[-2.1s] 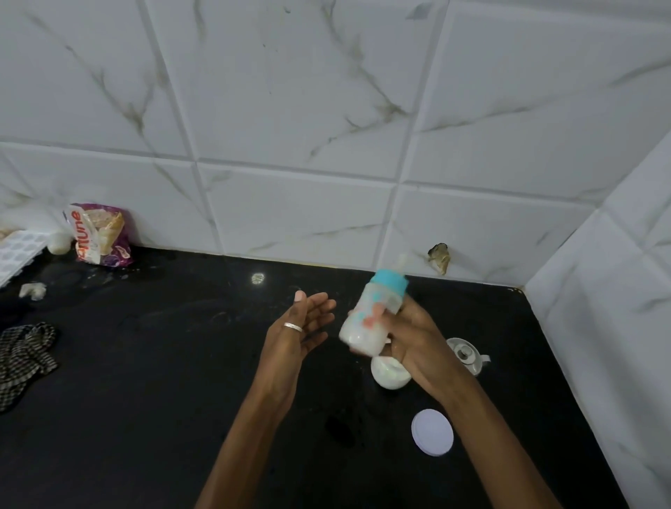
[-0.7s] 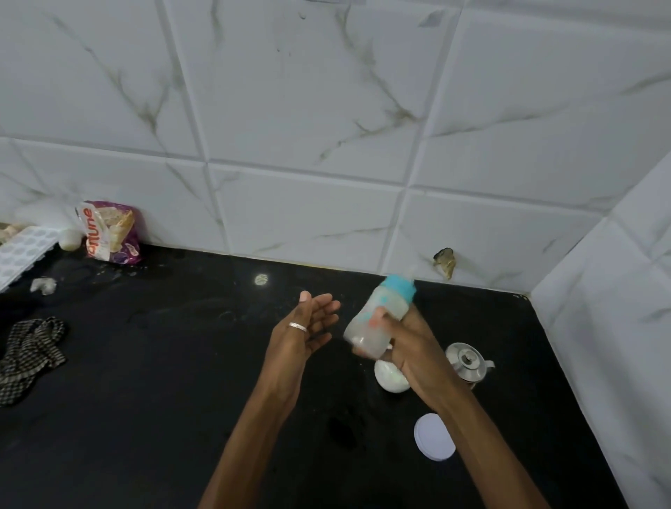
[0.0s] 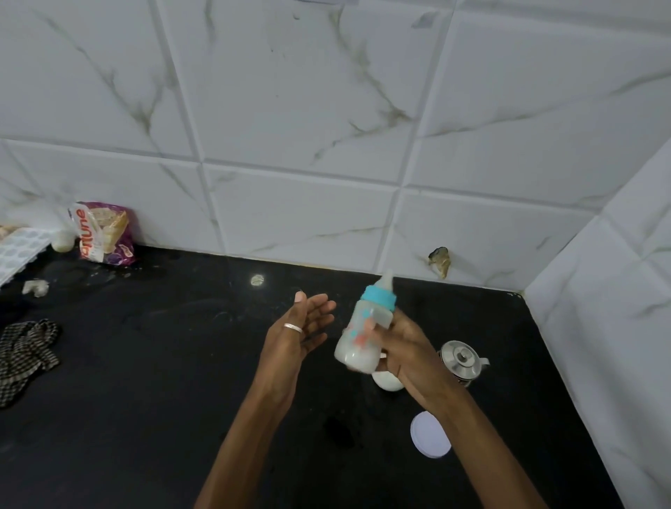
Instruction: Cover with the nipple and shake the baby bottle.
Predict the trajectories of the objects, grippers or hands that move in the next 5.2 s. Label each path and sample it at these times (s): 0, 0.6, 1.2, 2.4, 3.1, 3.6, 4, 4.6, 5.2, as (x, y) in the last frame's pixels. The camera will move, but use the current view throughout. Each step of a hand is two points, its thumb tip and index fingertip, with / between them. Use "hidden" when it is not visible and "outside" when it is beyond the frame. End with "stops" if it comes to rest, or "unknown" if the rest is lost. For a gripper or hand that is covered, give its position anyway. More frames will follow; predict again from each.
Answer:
baby bottle with blue collar: (366, 327) (372, 324) (376, 317) (374, 313) (388, 295) (377, 306) (397, 293) (394, 307) (391, 321)
left hand: (302, 295)/(327, 296) (307, 296)/(331, 299) (304, 298)/(329, 300) (304, 294)/(330, 297) (302, 292)/(327, 295) (301, 294)/(327, 297) (300, 298)/(327, 300) (299, 301)/(326, 305) (291, 305)/(319, 309)
right hand: (367, 322)/(361, 307) (369, 325)/(365, 304) (375, 315)/(369, 298) (372, 306)/(367, 291) (389, 288)/(377, 277) (378, 296)/(370, 283) (399, 284)/(385, 276) (388, 306)/(382, 290) (386, 313)/(379, 303)

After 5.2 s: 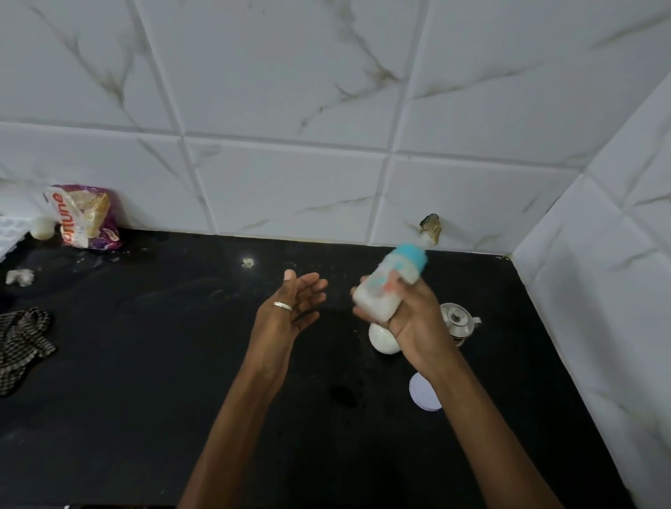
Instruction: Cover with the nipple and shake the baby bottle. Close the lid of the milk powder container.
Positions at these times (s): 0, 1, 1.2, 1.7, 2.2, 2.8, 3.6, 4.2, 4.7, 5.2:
baby bottle with blue collar: (389, 282) (392, 276) (382, 287) (381, 295) (369, 307) (347, 332) (329, 319) stops
left hand: (291, 272)/(317, 276) (288, 263)/(316, 270) (300, 265)/(327, 274) (313, 269)/(337, 272) (358, 309)/(348, 284) (354, 348)/(340, 314) (322, 334)/(322, 305) (325, 335)/(311, 305) (346, 383)/(335, 358) (388, 398)/(367, 370)
right hand: (385, 274)/(376, 267) (382, 269)/(381, 262) (374, 281)/(376, 269) (369, 299)/(379, 275) (352, 317)/(370, 280) (344, 349)/(345, 312) (324, 328)/(328, 308) (324, 337)/(342, 302) (382, 392)/(386, 369) (433, 407)/(416, 365)

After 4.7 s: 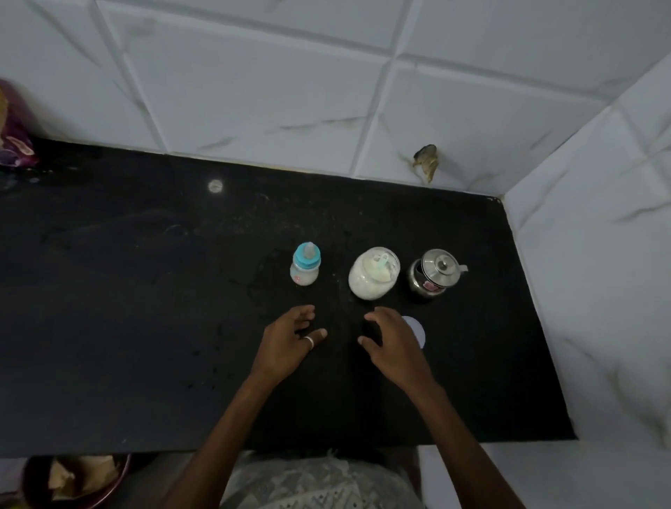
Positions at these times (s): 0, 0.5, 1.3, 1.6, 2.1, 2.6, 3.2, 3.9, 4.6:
round pale lavender lid: (412, 333) (403, 336) (409, 283) (389, 256) (379, 266) (376, 270) (376, 262) stops
left hand: (323, 333)/(312, 305) (366, 348)/(346, 319) (374, 315)/(344, 275) (396, 301)/(352, 250) (393, 293)/(367, 255) (391, 294)/(367, 257) (389, 292)/(367, 253) (389, 294)/(370, 253) (383, 295)/(363, 257)
right hand: (360, 341)/(365, 317) (410, 353)/(396, 312) (414, 303)/(405, 260) (404, 269)/(376, 234) (392, 276)/(362, 254) (386, 284)/(361, 259) (366, 274)/(374, 241) (365, 274)/(374, 244) (363, 270)/(377, 249)

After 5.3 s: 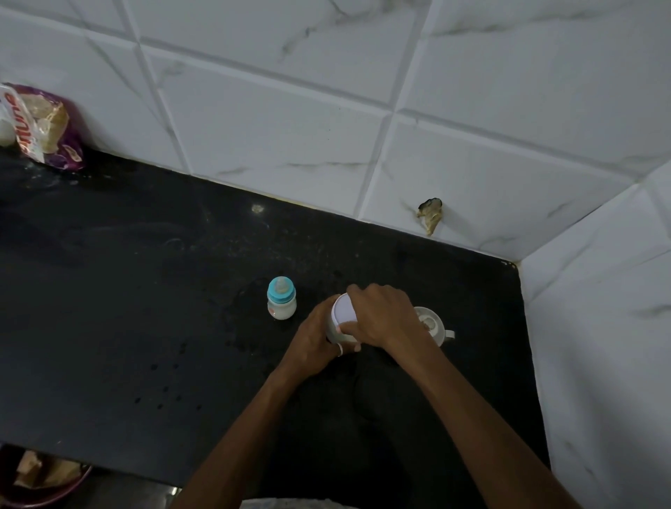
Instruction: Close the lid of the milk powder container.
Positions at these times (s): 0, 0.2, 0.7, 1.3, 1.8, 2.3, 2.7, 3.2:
right hand: (341, 322)/(350, 291) (335, 315)/(358, 291) (341, 324)/(348, 292) (353, 335)/(336, 291) (344, 332)/(340, 287) (333, 325)/(343, 287) stops

